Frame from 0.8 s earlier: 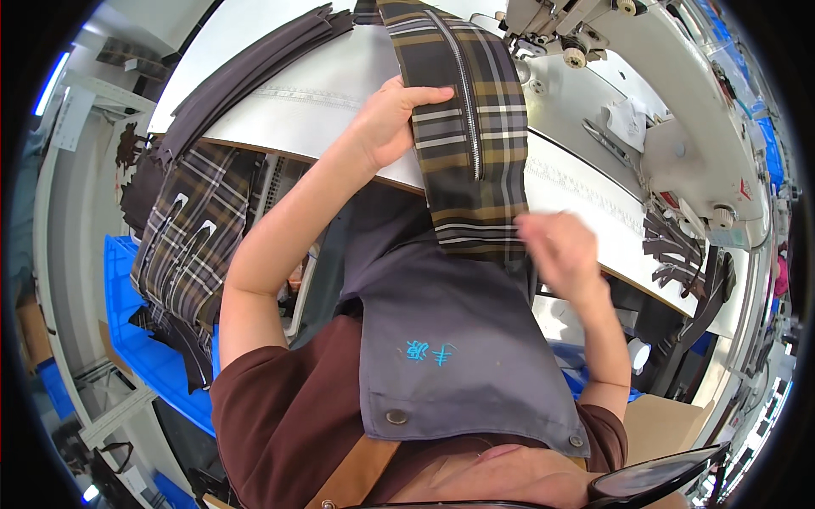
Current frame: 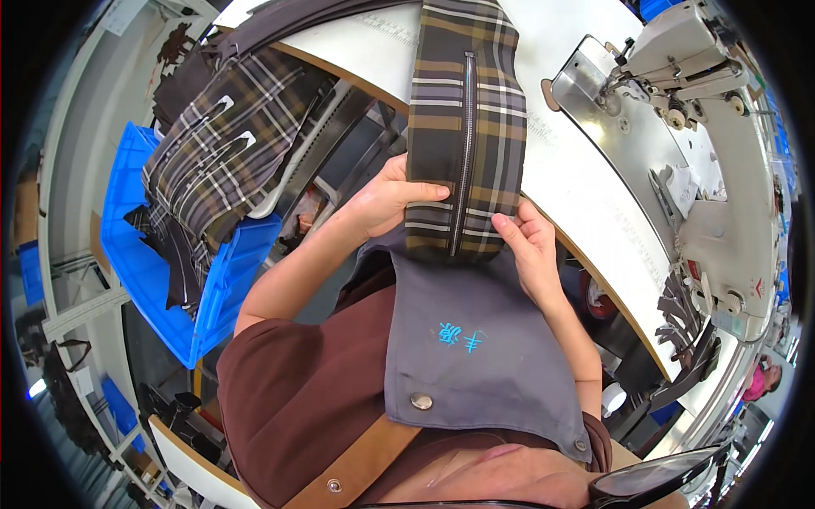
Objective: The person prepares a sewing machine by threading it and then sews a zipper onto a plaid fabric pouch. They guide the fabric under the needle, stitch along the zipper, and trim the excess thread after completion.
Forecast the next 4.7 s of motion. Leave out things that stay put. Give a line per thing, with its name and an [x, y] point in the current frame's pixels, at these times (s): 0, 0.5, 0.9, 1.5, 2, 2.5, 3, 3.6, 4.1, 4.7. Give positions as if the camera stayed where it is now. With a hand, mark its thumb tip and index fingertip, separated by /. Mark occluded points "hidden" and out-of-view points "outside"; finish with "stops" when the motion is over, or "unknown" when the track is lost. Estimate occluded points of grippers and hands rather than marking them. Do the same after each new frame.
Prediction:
plaid fabric panel with zipper: [467, 140] [463, 136] [149, 256] [166, 255] [166, 255] [166, 255] hidden hidden hidden hidden
plaid fabric panel with open slit: [204, 122] [204, 122] [204, 122] [217, 114] [301, 43] [633, 108] [525, 103] [523, 97] [570, 134] [571, 140]
left hand: [445, 189]/[462, 165] [438, 190]/[451, 162] [124, 244]/[116, 207] [254, 97]/[249, 90] [284, 98]/[283, 86] [698, 34]/[696, 20] [543, 37]/[548, 7] [567, 64]/[573, 39] [572, 115]/[581, 101] [572, 131]/[588, 111]
right hand: [497, 214]/[489, 197] [484, 214]/[473, 201] [588, 182]/[595, 146] [628, 172]/[636, 150] [518, 209]/[544, 135] [676, 87]/[665, 50] [561, 175]/[570, 136] [573, 140]/[577, 124] [614, 152]/[618, 132] [601, 145]/[612, 133]

